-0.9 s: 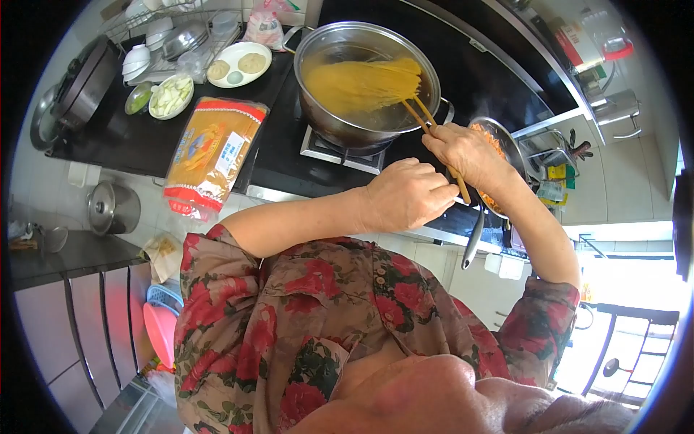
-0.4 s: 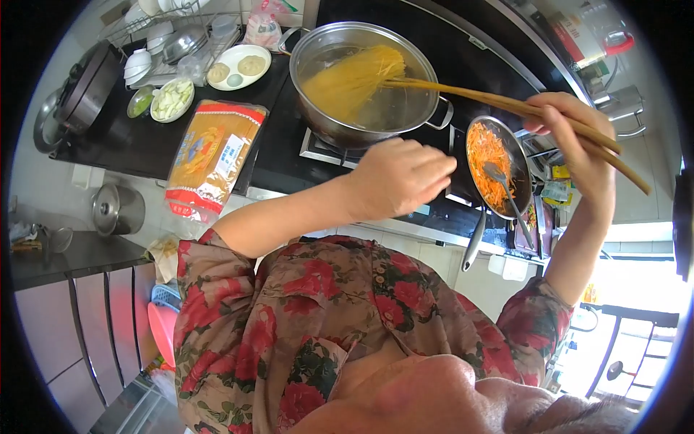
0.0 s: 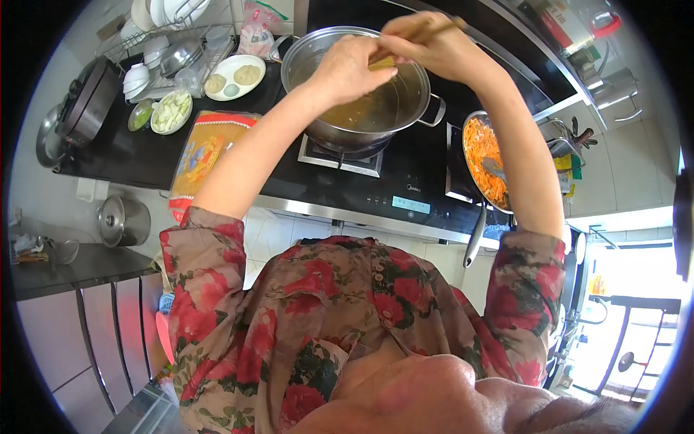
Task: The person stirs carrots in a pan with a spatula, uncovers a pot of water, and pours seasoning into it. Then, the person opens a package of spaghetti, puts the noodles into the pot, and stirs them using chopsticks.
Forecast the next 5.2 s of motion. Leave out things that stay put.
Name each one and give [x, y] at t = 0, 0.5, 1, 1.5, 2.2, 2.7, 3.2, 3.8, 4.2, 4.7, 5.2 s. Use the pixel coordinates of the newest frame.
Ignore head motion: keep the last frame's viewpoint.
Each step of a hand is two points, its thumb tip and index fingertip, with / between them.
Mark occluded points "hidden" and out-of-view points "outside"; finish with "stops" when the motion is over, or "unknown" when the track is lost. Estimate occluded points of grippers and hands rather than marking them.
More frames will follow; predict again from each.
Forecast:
long wooden chopsticks: [418, 39] [387, 34] [430, 47] [458, 69] [411, 147] [407, 123] [486, 87] [424, 68] [422, 76] [474, 82] [444, 122]
bunch of yellow spaghetti: [356, 105] [365, 97] [375, 102] [361, 97] [357, 92] [353, 83] [352, 88] [348, 91] [343, 94] stops
left hand: [395, 70]/[389, 49] [402, 52]/[395, 49] [417, 70]/[410, 52] [369, 33]/[371, 21] [291, 97]/[300, 90] [301, 131]/[308, 122] unknown
right hand: [387, 45]/[387, 43] [380, 25]/[385, 35] [427, 28]/[421, 45] [480, 27]/[470, 43] [412, 156]/[413, 151] [401, 128]/[396, 120] [515, 67]/[502, 69] [429, 52]/[421, 58] [419, 57]/[408, 68] [486, 59]/[480, 66] [426, 124]/[423, 118]

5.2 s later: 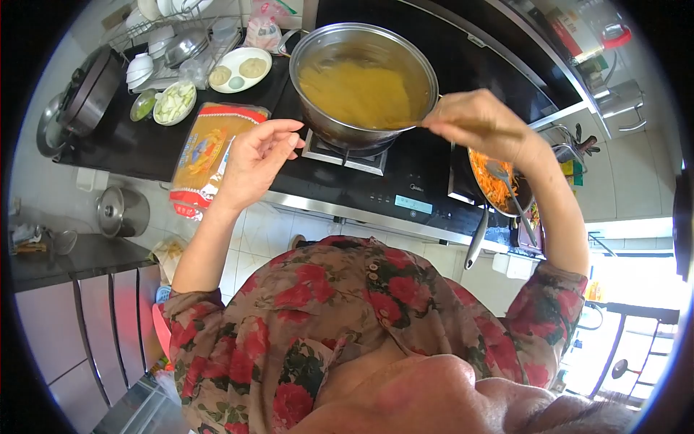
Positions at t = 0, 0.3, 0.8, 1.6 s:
long wooden chopsticks: [455, 125] [419, 147] [413, 113] [407, 109]
bunch of yellow spaghetti: [356, 93] [358, 89] [348, 82] [316, 87]
left hand: [296, 140]/[302, 128] [286, 137]/[293, 125] [262, 153]/[269, 142] [204, 223]/[204, 219]
right hand: [438, 127]/[434, 120] [421, 157]/[421, 154] [421, 127]/[418, 120] [478, 136]/[468, 125]

